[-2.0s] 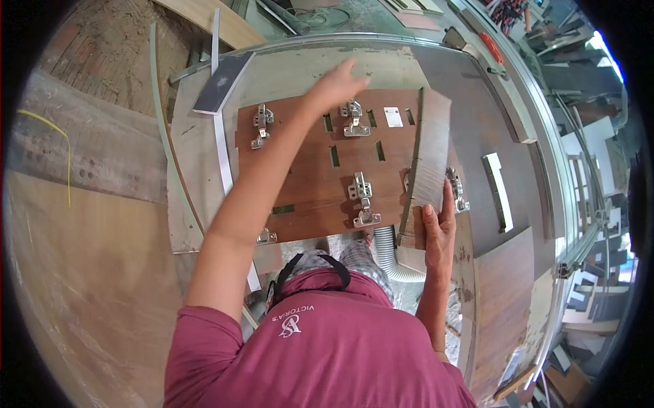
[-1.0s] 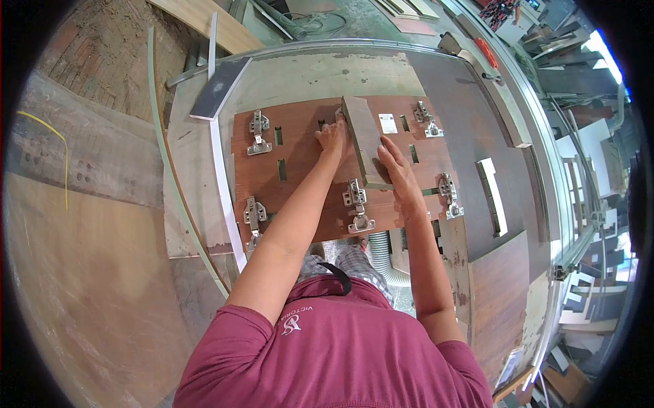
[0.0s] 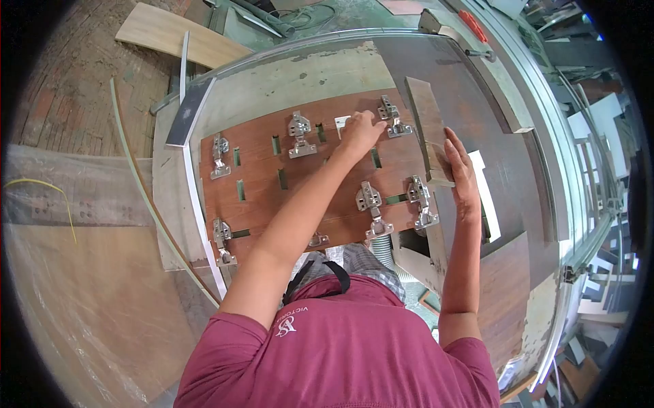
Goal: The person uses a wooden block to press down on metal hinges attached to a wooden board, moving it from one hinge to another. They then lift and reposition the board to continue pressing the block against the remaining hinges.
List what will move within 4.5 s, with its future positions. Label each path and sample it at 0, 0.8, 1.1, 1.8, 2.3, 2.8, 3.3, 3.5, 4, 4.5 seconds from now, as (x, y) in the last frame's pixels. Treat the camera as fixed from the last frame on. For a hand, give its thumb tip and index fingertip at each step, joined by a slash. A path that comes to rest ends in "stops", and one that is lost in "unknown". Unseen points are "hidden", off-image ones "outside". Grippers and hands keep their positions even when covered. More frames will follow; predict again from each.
rectangular wooden block: (430, 130) (424, 130) (436, 123) (398, 128) (315, 149) (240, 158) (223, 172) (224, 158) (243, 220) (243, 238)
left hand: (386, 123)/(374, 119) (395, 126)/(386, 124) (395, 125)/(386, 125) (346, 138)/(335, 128) (298, 141)/(283, 137) (221, 156)/(207, 155) (221, 155)/(211, 155) (182, 182)/(171, 179) (222, 244)/(205, 236) (221, 239)/(210, 233)
right hand: (451, 143)/(446, 132) (444, 136)/(436, 129) (455, 132)/(446, 124) (423, 140)/(418, 128) (331, 151)/(334, 138) (251, 159)/(260, 142) (226, 173)/(238, 155) (239, 186)/(251, 159) (245, 229)/(256, 221) (242, 248)/(257, 235)

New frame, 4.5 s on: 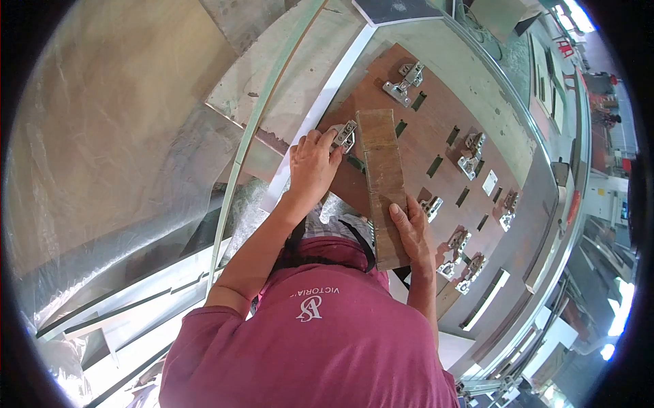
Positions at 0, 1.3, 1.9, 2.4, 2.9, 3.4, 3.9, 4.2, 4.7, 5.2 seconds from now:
rectangular wooden block: (384, 188) (415, 206) (432, 260) (438, 262) (465, 305) (458, 299) (458, 297) (460, 302) (469, 331) (473, 325)
left hand: (341, 151)/(333, 133) (373, 164)/(374, 138) (421, 233)/(429, 218) (424, 236)/(432, 220) (449, 274)/(455, 260) (450, 269)/(450, 263) (448, 263)/(449, 259) (458, 267)/(464, 259) (467, 289)/(479, 284) (469, 291)/(481, 283)
right hand: (391, 205)/(391, 195) (422, 230)/(418, 215) (437, 275)/(433, 262) (439, 278)/(434, 265) (464, 318)/(461, 305) (462, 312)/(455, 296) (463, 310)/(454, 296) (462, 315)/(455, 301) (471, 343)/(466, 329) (474, 336)/(470, 322)

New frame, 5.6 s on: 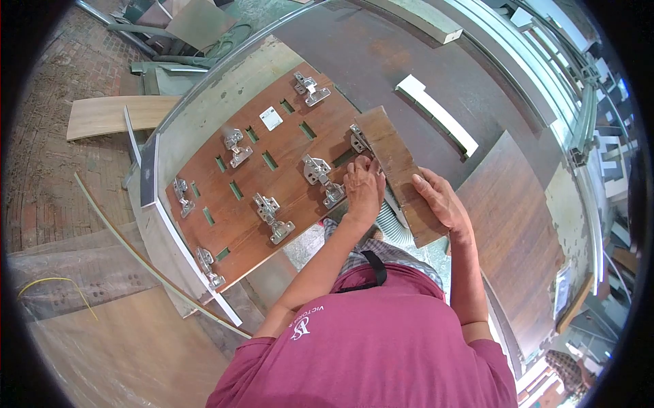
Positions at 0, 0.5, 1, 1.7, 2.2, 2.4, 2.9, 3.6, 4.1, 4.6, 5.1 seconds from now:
rectangular wooden block: (402, 174) (402, 178) (365, 196) (351, 202) (305, 225) (306, 224) (301, 225) (224, 277) (225, 280) (230, 281) (232, 281)
left hand: (382, 178)/(377, 158) (381, 179)/(375, 162) (335, 193)/(307, 173) (324, 205)/(300, 185) (280, 227)/(259, 219) (276, 227)/(260, 219) (266, 235)/(245, 224) (210, 267)/(196, 262) stops
right hand: (414, 176)/(409, 170) (413, 177)/(402, 172) (384, 195)/(379, 185) (364, 201)/(358, 191) (310, 224)/(316, 207) (310, 224)/(316, 210) (303, 229)/(312, 212) (221, 280)/(229, 260) (225, 284)/(231, 265) (231, 289)/(236, 268) (234, 289)/(239, 268)

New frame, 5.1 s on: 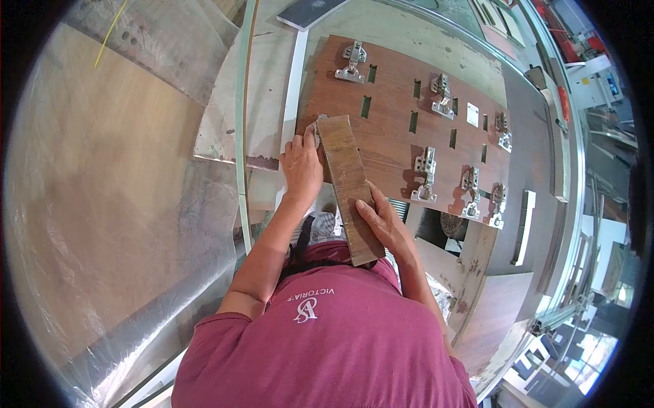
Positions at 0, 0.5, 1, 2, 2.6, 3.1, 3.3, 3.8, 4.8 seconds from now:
rectangular wooden block: (349, 189) (348, 190) (348, 189) (353, 182) (372, 135) (388, 75) stops
left hand: (313, 150)/(309, 127) (311, 149)/(308, 126) (311, 150)/(308, 127) (324, 134)/(314, 124) (356, 87)/(361, 86) (357, 62)/(349, 54) (352, 58)/(349, 57) stops
right hand: (358, 202)/(362, 182) (356, 203)/(363, 183) (357, 203)/(364, 182) (363, 200)/(368, 176) (367, 200)/(399, 159) (383, 118)/(405, 91) stops

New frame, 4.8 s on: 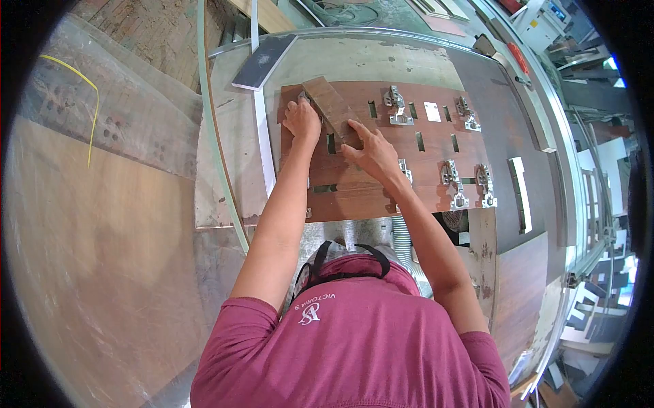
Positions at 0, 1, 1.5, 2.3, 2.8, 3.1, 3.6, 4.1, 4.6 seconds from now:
rectangular wooden block: (334, 112) (394, 93) (432, 107) (495, 122) (514, 138) (510, 133) (501, 123) (498, 123) (531, 182)
left hand: (305, 105)/(303, 103) (321, 100)/(307, 94) (402, 108)/(390, 99) (404, 112)/(393, 99) (404, 107)/(391, 95) (420, 104)/(405, 86) (470, 119)/(458, 116) (466, 120)/(455, 118) (496, 211)/(502, 191)
right hand: (343, 149)/(354, 120) (403, 136)/(411, 109) (443, 142)/(449, 118) (497, 159)/(502, 140) (514, 175)/(517, 162) (511, 168)/(516, 155) (504, 155)/(510, 138) (502, 154)/(506, 138) (516, 205)/(537, 192)

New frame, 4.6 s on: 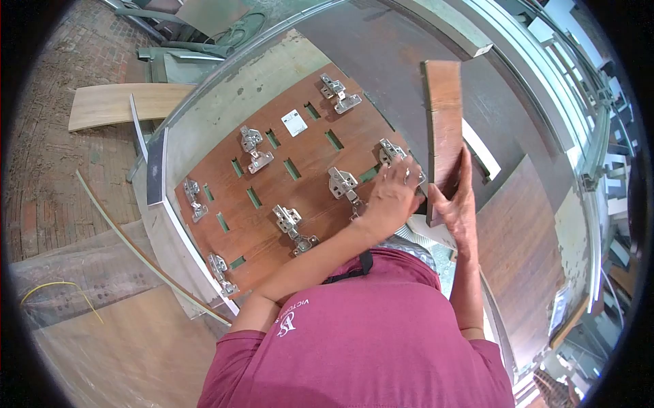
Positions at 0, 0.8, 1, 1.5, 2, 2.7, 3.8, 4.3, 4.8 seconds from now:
rectangular wooden block: (445, 138) (428, 180) (427, 179) (429, 174) (427, 174) (380, 193) (387, 177) (410, 182) (385, 215)
left hand: (416, 197)/(414, 167) (414, 208)/(411, 178) (413, 207)/(412, 177) (414, 206)/(413, 177) (414, 208)/(411, 179) (357, 208)/(353, 193) (356, 209)/(358, 192) (326, 210)/(322, 192) (304, 222)/(300, 206)
right hand: (430, 186)/(463, 144) (437, 222)/(451, 174) (440, 217)/(450, 171) (443, 210)/(450, 164) (443, 215)/(450, 165) (406, 230)/(405, 181) (411, 220)/(409, 168) (420, 233)/(429, 181) (391, 278)/(411, 223)

